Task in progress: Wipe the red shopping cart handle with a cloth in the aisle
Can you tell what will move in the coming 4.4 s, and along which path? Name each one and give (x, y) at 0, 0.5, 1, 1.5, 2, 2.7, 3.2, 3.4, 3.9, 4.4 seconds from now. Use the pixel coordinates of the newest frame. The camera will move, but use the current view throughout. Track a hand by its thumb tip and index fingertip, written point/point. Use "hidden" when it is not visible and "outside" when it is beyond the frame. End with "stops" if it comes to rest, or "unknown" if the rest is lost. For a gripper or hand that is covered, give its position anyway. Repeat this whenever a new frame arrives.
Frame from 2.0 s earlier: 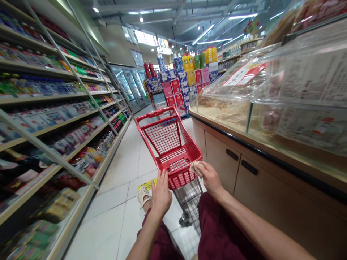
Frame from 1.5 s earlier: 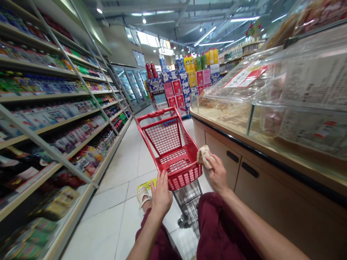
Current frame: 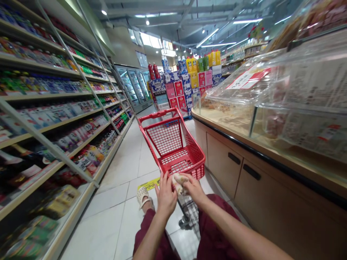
small off-white cloth: (178, 183) (198, 164) (191, 172) (194, 164) (200, 160) (196, 165) (198, 165) (199, 162) (186, 171) (188, 170)
left hand: (173, 187)/(173, 175) (176, 190)/(171, 173) (173, 193)/(169, 174) (177, 195)/(174, 175) stops
right hand: (182, 185)/(177, 176) (192, 170)/(184, 163) (199, 162)/(193, 159) (193, 171)/(190, 159) (201, 166)/(195, 159) (200, 161)/(195, 159) (201, 165)/(196, 160) (199, 166)/(193, 160) (197, 170)/(189, 164) (188, 172)/(184, 168)

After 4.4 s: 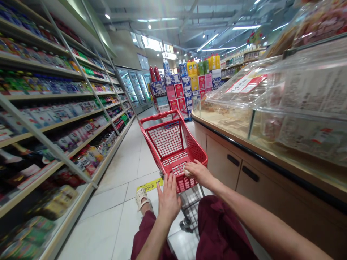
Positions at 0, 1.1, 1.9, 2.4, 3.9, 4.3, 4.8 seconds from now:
small off-white cloth: (188, 170) (201, 166) (200, 166) (200, 165) (198, 168) (203, 162) (195, 165)
right hand: (189, 173)/(184, 169) (202, 171)/(195, 163) (201, 168)/(197, 160) (203, 166)/(196, 161) (200, 173)/(193, 163) (203, 170)/(196, 161) (200, 173)/(192, 164)

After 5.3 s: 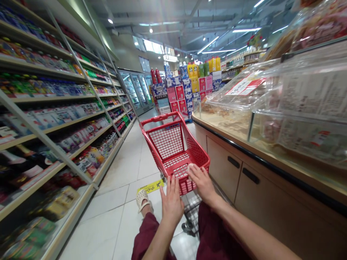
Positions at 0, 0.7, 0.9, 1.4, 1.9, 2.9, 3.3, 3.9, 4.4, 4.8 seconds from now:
small off-white cloth: (191, 170) (209, 165) (202, 190) (185, 173) (187, 194) (179, 182) (185, 172) (188, 172) (204, 162) (201, 170)
right hand: (199, 176)/(190, 169) (213, 182)/(203, 172) (208, 192)/(196, 182) (193, 190)/(184, 183) (186, 199)/(177, 194) (182, 194)/(175, 185) (190, 175)/(183, 169) (193, 175)/(185, 169) (210, 171)/(200, 162) (210, 184)/(201, 174)

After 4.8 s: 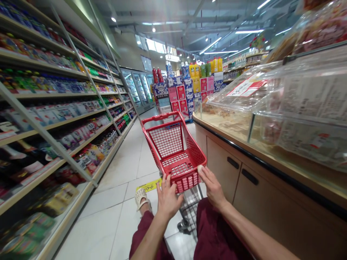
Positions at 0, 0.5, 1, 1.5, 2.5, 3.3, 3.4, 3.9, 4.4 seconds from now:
small off-white cloth: (201, 170) (186, 176) (187, 192) (195, 167) (203, 161) (200, 164) (186, 172) (183, 173) (195, 166)
left hand: (180, 195)/(178, 190) (179, 196)/(178, 192) (173, 196)/(176, 197) (173, 197)/(175, 196) (175, 199)/(178, 194) (176, 200)/(179, 193) (177, 199)/(179, 193) (177, 199)/(180, 193) (175, 188)/(176, 174)
right hand: (209, 184)/(200, 174) (192, 190)/(184, 182) (185, 199)/(177, 194) (201, 181)/(194, 172) (201, 171)/(194, 161) (198, 175)/(191, 164) (193, 179)/(185, 169) (190, 180)/(182, 171) (196, 175)/(189, 165)

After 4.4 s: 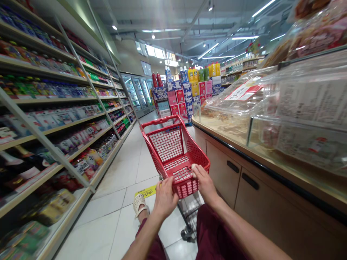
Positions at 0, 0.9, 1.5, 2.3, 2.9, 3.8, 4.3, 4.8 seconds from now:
red shopping cart: (175, 157) (172, 159) (165, 169) (160, 176) (162, 175) (163, 173) (161, 176) (162, 176)
small off-white cloth: (195, 170) (206, 163) (200, 173) (215, 165) (199, 168) (176, 171) (147, 178) (118, 178)
left hand: (174, 194)/(175, 179) (194, 182)/(190, 178) (178, 182)/(176, 168) (183, 192)/(178, 172) (185, 191)/(180, 171) (154, 187)/(151, 171) (118, 194)/(121, 176) (102, 199)/(102, 178)
right hand: (195, 179)/(188, 169) (206, 170)/(201, 161) (208, 182)/(201, 171) (211, 175)/(205, 164) (206, 177)/(201, 166) (187, 181)/(176, 169) (159, 188)/(145, 176) (122, 188)/(114, 178)

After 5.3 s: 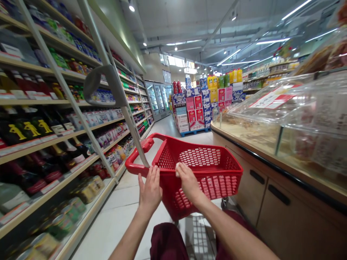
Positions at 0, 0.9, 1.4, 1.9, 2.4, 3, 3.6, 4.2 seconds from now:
small off-white cloth: (178, 169) (228, 168) (232, 169) (234, 176) (231, 199) (219, 170) (207, 187) (196, 182)
left hand: (157, 184)/(161, 167) (178, 184)/(179, 169) (189, 183)/(189, 170) (190, 184)/(190, 171) (190, 184)/(190, 171) (191, 185)/(190, 172) (188, 191)/(189, 176) (173, 195)/(173, 182)
right hand: (182, 175)/(175, 166) (226, 177)/(220, 165) (235, 178)/(229, 166) (237, 190)/(229, 176) (238, 200)/(226, 189) (226, 187)/(218, 176) (212, 193)/(203, 183) (196, 190)/(189, 182)

